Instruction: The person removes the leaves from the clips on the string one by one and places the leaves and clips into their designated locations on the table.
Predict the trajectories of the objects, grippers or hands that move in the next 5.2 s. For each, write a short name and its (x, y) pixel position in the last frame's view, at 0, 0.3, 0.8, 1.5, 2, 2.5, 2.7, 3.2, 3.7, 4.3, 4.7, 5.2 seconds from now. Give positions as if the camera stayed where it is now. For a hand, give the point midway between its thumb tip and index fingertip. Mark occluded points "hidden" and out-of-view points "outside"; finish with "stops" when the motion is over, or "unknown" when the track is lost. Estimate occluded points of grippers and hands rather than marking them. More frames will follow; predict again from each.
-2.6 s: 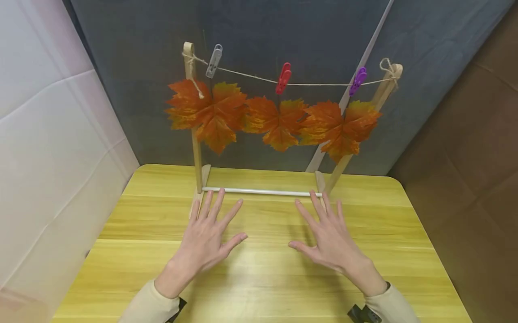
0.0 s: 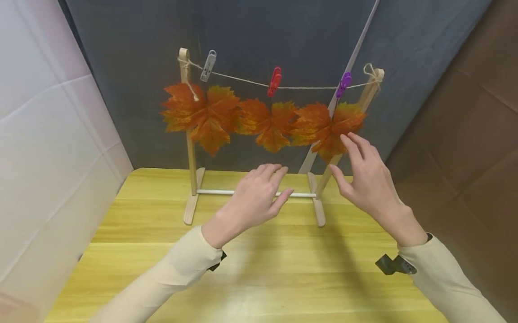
orange maple leaf: (329, 128) (329, 128) (329, 128) (329, 128) (329, 128) (329, 128) (329, 128) (339, 128) (340, 125) (340, 126) (340, 131) (340, 136)
purple clip: (343, 85) (343, 85) (343, 85) (343, 85) (343, 85) (343, 85) (343, 85) (344, 84) (343, 83) (346, 82) (349, 80) (352, 77)
left hand: (277, 180) (283, 170) (297, 152) (311, 123) (314, 109) (319, 103) (321, 105) (324, 108) (323, 107) (324, 107) (326, 113) (327, 120)
right hand: (324, 153) (326, 142) (342, 118) (346, 91) (346, 77) (341, 73) (339, 73) (336, 74) (333, 77) (336, 76) (341, 74) (344, 73)

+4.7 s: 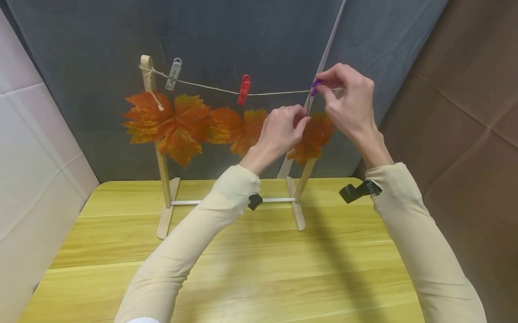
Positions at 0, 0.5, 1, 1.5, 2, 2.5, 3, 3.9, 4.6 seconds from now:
orange maple leaf: (310, 136) (310, 141) (305, 153) (297, 166) (286, 180) (273, 196) (263, 213) (241, 233) (213, 247)
purple clip: (316, 87) (317, 85) (320, 95) (318, 112) (313, 134) (312, 157) (313, 171) (310, 194) (307, 208)
left hand: (297, 120) (298, 126) (290, 136) (280, 149) (267, 159) (258, 175) (252, 187) (231, 201) (202, 212)
right hand: (307, 81) (310, 80) (312, 92) (310, 110) (307, 134) (307, 157) (308, 173) (305, 195) (302, 209)

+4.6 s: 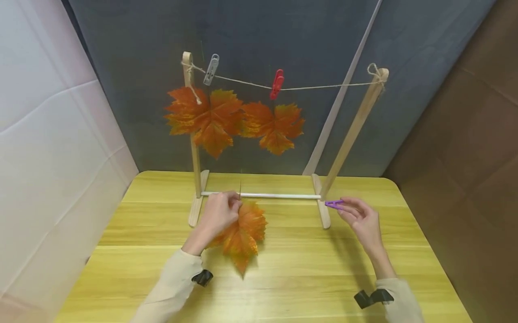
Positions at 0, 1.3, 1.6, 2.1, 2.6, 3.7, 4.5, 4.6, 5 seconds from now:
orange maple leaf: (240, 234) (185, 253) (180, 259) (177, 261) stops
purple clip: (333, 205) (335, 225) (336, 229) (337, 235) stops
left hand: (230, 202) (173, 224) (168, 231) (166, 234) (166, 231) (173, 214) (185, 198) (187, 196) (192, 191)
right hand: (328, 205) (328, 227) (329, 230) (331, 236) (334, 238) (339, 227) (329, 206) (327, 204) (321, 197)

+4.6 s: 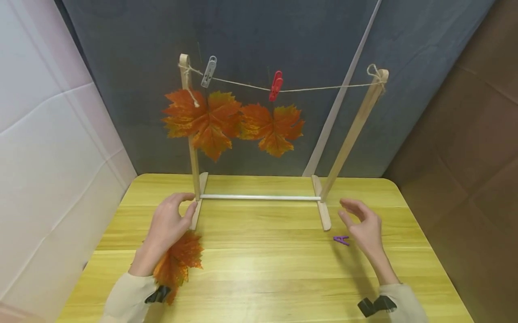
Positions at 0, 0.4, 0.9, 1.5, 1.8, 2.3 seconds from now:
left hand: (186, 200) (191, 195) (203, 186) (215, 169) (217, 155) (226, 135)
right hand: (328, 206) (321, 200) (315, 190) (308, 166) (301, 153) (288, 129)

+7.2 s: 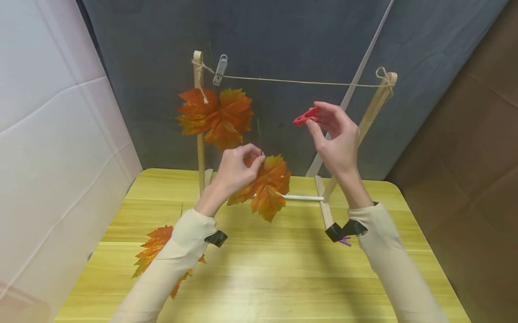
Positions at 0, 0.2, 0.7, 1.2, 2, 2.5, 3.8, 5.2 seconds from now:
orange maple leaf: (264, 186) (260, 193) (253, 206) (252, 221) (249, 244) (249, 249) (246, 255) (243, 252)
red clip: (306, 117) (308, 127) (310, 151) (315, 172) (328, 202) (332, 222) (342, 250) (342, 252)
left hand: (253, 159) (249, 164) (242, 176) (241, 190) (238, 213) (239, 219) (236, 223) (222, 199)
right hand: (299, 114) (302, 123) (306, 150) (310, 172) (322, 204) (325, 223) (337, 252) (334, 230)

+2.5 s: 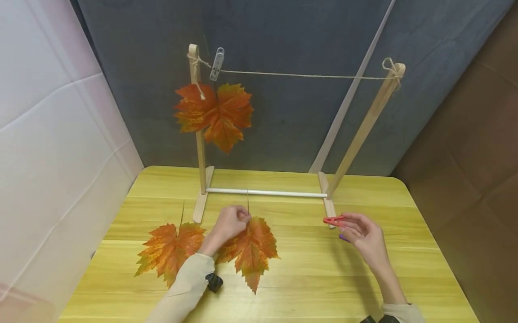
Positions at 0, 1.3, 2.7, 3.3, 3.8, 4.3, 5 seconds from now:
red clip: (335, 222) (346, 250) stops
left hand: (240, 217) (238, 221) (223, 198) (221, 187) (212, 169) (195, 143) (197, 111)
right hand: (329, 222) (340, 250) (338, 228) (325, 211) (309, 189) (298, 159) (259, 114)

